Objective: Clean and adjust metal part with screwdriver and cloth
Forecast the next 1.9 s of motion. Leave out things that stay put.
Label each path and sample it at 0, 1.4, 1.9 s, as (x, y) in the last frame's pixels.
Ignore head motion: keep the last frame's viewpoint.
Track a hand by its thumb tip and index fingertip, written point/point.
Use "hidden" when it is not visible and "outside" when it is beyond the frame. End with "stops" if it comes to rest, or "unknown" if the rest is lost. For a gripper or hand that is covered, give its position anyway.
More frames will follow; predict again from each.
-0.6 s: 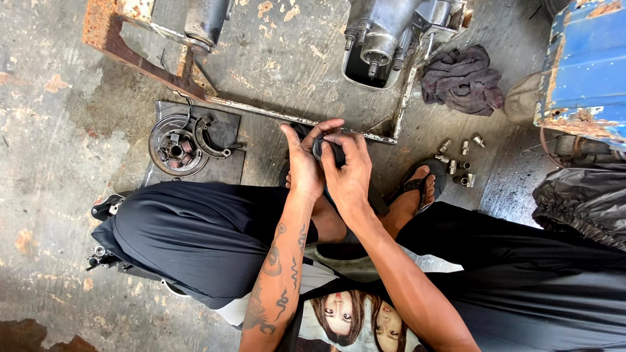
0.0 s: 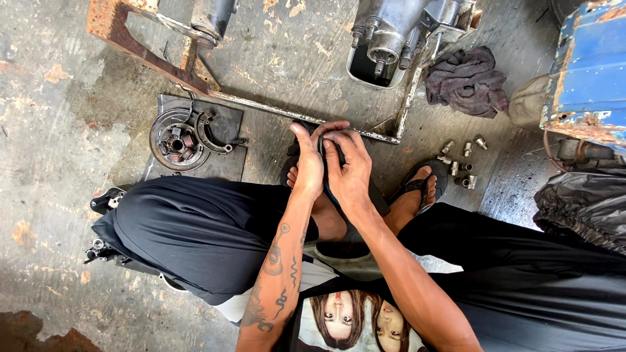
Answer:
right hand: (328, 141)/(324, 136) (323, 161)/(318, 157) (335, 151)/(329, 147)

